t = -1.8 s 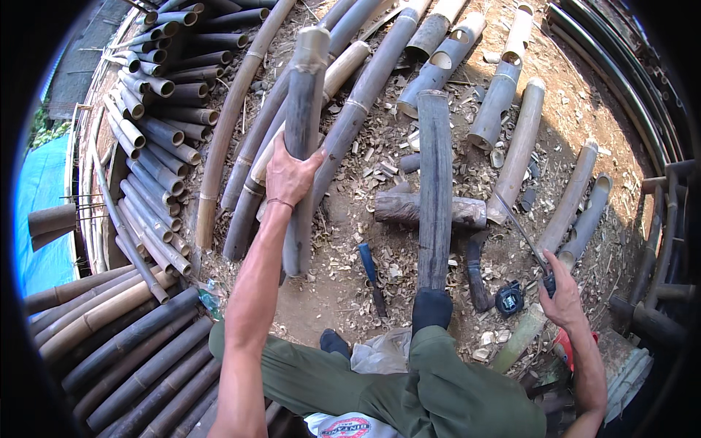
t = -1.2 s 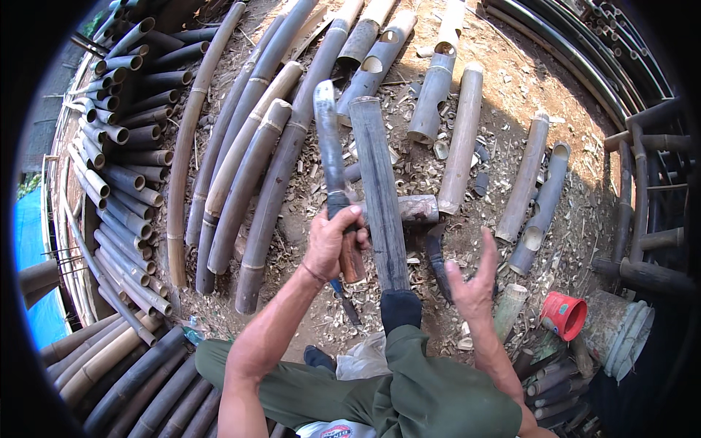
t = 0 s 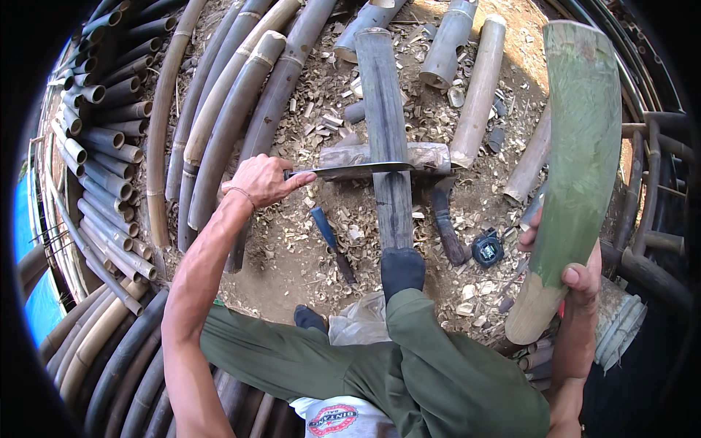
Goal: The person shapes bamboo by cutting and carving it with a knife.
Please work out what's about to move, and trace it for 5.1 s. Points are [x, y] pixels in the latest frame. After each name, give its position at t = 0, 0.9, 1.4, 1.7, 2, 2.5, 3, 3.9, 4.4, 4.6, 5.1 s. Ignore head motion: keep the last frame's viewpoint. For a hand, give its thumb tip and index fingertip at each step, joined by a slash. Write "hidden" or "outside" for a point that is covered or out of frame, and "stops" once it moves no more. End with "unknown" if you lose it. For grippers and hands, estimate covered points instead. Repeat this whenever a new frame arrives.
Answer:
machete with orange wooden handle: [318, 173] [324, 174] [323, 174] [327, 174] [333, 131] [337, 218] [330, 221] [330, 221] [326, 215] stops
green bamboo mallet: [574, 192] [422, 127] [477, 114] [425, 179] [544, 174] [512, 175] [507, 175] [455, 182] [390, 244] [441, 219] [415, 283]
left hand: [312, 178]/[293, 173] [317, 178]/[298, 176] [314, 180]/[297, 178] [317, 181]/[287, 181] [335, 140]/[285, 119] [306, 231]/[301, 221] [300, 234]/[294, 225] [299, 233]/[297, 223] [299, 230]/[296, 223] stops
right hand: [571, 271]/[545, 206] [452, 193]/[461, 113] [471, 181]/[516, 107] [458, 221]/[471, 153] [543, 207]/[518, 163] [498, 244]/[522, 170] [496, 241]/[520, 167] [470, 262]/[490, 174] [455, 280]/[452, 215] [472, 221]/[441, 191] [458, 293]/[426, 254]

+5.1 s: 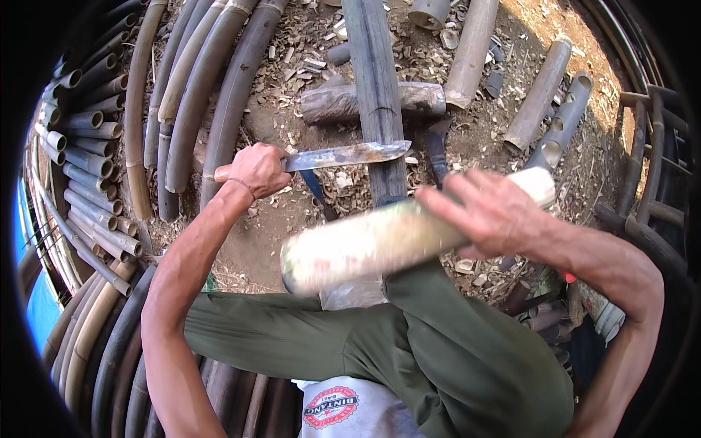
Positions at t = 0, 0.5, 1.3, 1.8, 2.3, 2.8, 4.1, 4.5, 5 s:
machete with orange wooden handle: [314, 160] [315, 158] [313, 151] [313, 159] [306, 108] [304, 114] [304, 157] [311, 168] [309, 153]
green bamboo mallet: [411, 232] [430, 265] [446, 167] [452, 222] [539, 112] [470, 60] [450, 84] [441, 96] [430, 167]
left hand: [279, 175]/[277, 170] [283, 170]/[278, 165] [286, 171]/[278, 163] [297, 173]/[279, 159] [290, 116]/[263, 117] [292, 126]/[267, 132] [280, 180]/[272, 163] [280, 192]/[279, 171] [274, 172]/[273, 156]
right hand: [459, 244]/[422, 194] [450, 218]/[424, 222] [486, 182]/[463, 138] [486, 266]/[488, 204] [536, 193]/[540, 127] [460, 112]/[493, 28] [469, 157]/[486, 67] [471, 173]/[481, 82] [464, 159]/[436, 132]

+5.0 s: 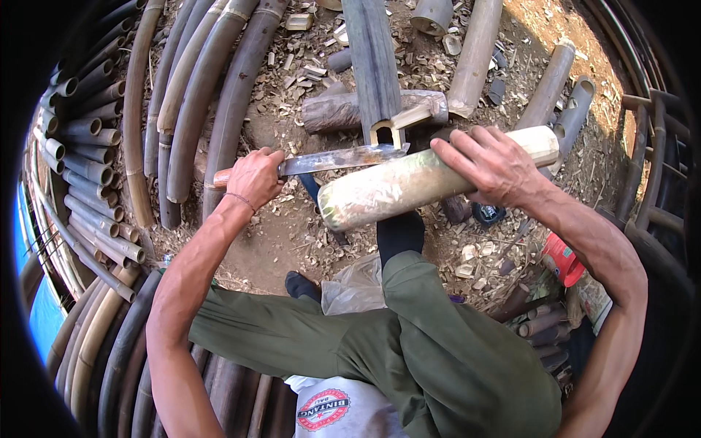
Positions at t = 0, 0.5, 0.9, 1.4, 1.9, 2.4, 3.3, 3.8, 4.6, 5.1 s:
machete with orange wooden handle: [311, 163] [252, 95] [277, 83] [293, 71] stops
green bamboo mallet: [433, 178] [430, 227] [442, 259] [434, 245] stops
short curved carving knife with dark handle: [455, 208] [455, 208] [455, 208] [445, 165] [449, 124] [397, 155] [416, 125] [347, 164] [401, 80] [376, 179]
left hand: [276, 181]/[275, 165] [262, 104]/[265, 129] [287, 99]/[268, 93] [307, 161]/[298, 147] [429, 180]/[472, 195] [403, 186]/[409, 203] [401, 159]/[424, 173] [334, 223]/[325, 211] [365, 146]/[361, 139] [351, 249]/[346, 223]
right hand: [467, 172]/[439, 147] [474, 243]/[459, 188] [441, 296]/[461, 273] [437, 193]/[454, 165] [467, 192]/[449, 163] [407, 217]/[407, 193] [413, 166]/[422, 158] [344, 170]/[338, 190] [395, 134]/[376, 131] [383, 191]/[373, 198]

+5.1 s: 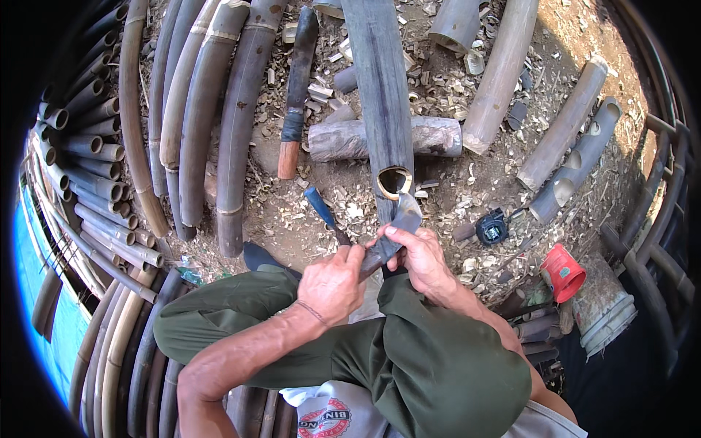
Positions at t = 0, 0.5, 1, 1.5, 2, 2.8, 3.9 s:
short curved carving knife with dark handle: [381, 250] [353, 232] [365, 235] [404, 237] [353, 209] [431, 226] [433, 181]
left hand: [359, 280]/[354, 257] [312, 246]/[323, 227] [335, 247]/[336, 235] [398, 271]/[390, 237] [326, 224]/[322, 209] [426, 268]/[391, 242] [396, 179]/[415, 181]
right hand: [390, 228]/[380, 232] [373, 221]/[355, 220] [381, 217]/[366, 218] [401, 218]/[395, 224] [366, 196]/[355, 193] [424, 240]/[420, 212] [433, 204]/[427, 194]

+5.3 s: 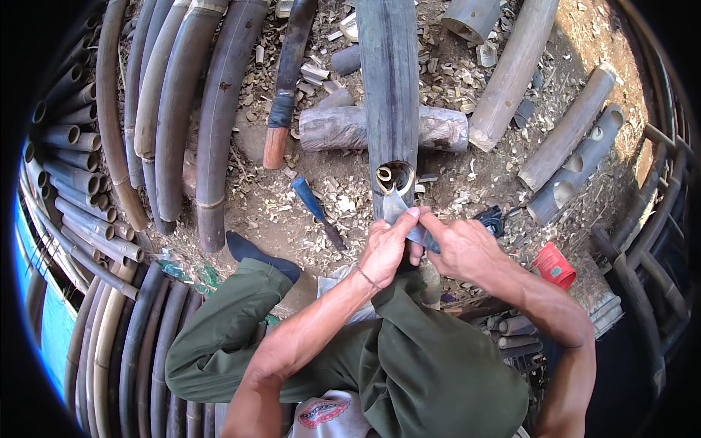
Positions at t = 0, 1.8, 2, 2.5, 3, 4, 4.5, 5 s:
short curved carving knife with dark handle: [425, 235] [431, 211] [366, 227] [398, 186] [342, 229] [372, 242] [358, 233] [388, 232]
left hand: [412, 210]/[428, 217] [434, 294]/[427, 238] [355, 267]/[348, 238] [354, 183]/[349, 173] [304, 243]/[316, 219] [338, 267]/[342, 242] [324, 257]/[328, 237] [387, 270]/[376, 230]
right hand: [433, 250]/[428, 217] [419, 217]/[426, 219] [368, 211]/[365, 226] [418, 176]/[396, 167] [368, 223]/[354, 218] [381, 233]/[373, 229] [376, 219]/[363, 223] [382, 218]/[381, 222]

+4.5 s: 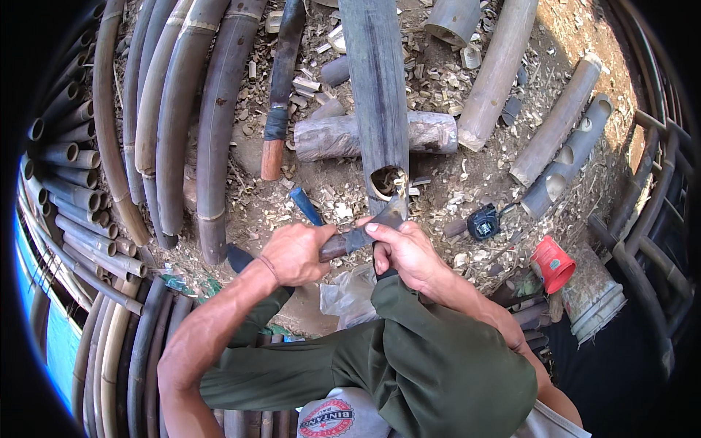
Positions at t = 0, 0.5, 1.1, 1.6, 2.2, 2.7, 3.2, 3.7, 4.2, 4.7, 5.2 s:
short curved carving knife with dark handle: [356, 238] [386, 235] [379, 143] [436, 231] [438, 182] [463, 184] [399, 234] [435, 226] [416, 236] [389, 230] [440, 179]
left hand: [324, 263]/[327, 244] [388, 272]/[374, 234] [377, 158]/[364, 154] [438, 232]/[405, 242] [395, 173]/[416, 183] [415, 188]/[441, 190] [394, 215]/[391, 238] [422, 203]/[442, 203] [408, 211]/[417, 232] [387, 201]/[369, 220] [400, 178]/[420, 201]
right hand: [373, 223]/[361, 227] [378, 222]/[378, 226] [418, 174]/[394, 166] [426, 237]/[426, 210] [431, 199]/[427, 187] [453, 204]/[447, 190] [394, 242]/[396, 230] [452, 243]/[441, 210] [425, 252]/[419, 227] [381, 242]/[383, 217] [434, 197]/[430, 182]

